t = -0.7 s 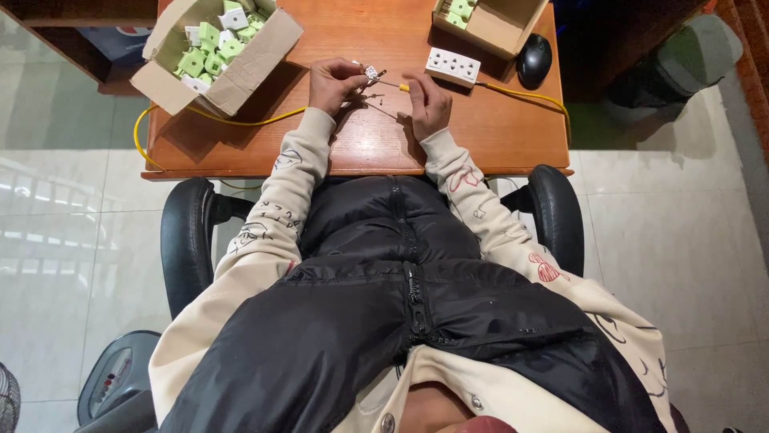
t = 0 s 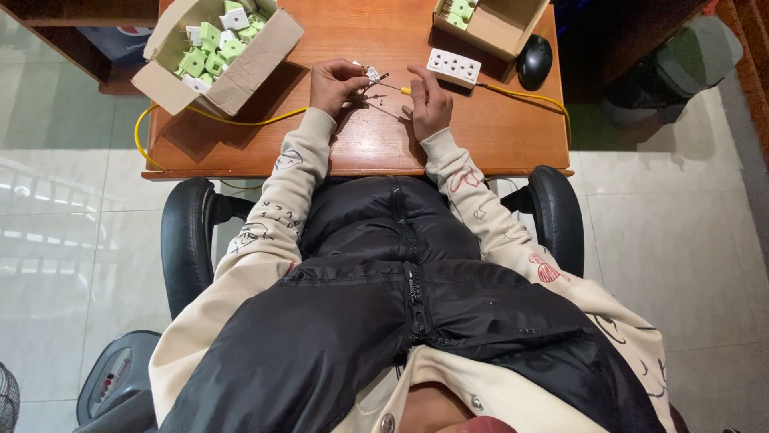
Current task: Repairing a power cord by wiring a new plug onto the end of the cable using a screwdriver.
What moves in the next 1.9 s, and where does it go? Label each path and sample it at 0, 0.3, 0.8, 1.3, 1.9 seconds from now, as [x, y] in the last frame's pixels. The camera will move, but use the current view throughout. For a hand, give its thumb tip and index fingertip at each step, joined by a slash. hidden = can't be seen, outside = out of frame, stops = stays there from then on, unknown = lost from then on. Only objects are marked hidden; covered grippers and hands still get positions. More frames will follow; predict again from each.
left hand: [373, 80]/[366, 71] [373, 80]/[365, 71] [373, 80]/[365, 69] [370, 77]/[362, 67] [374, 88]/[362, 40]

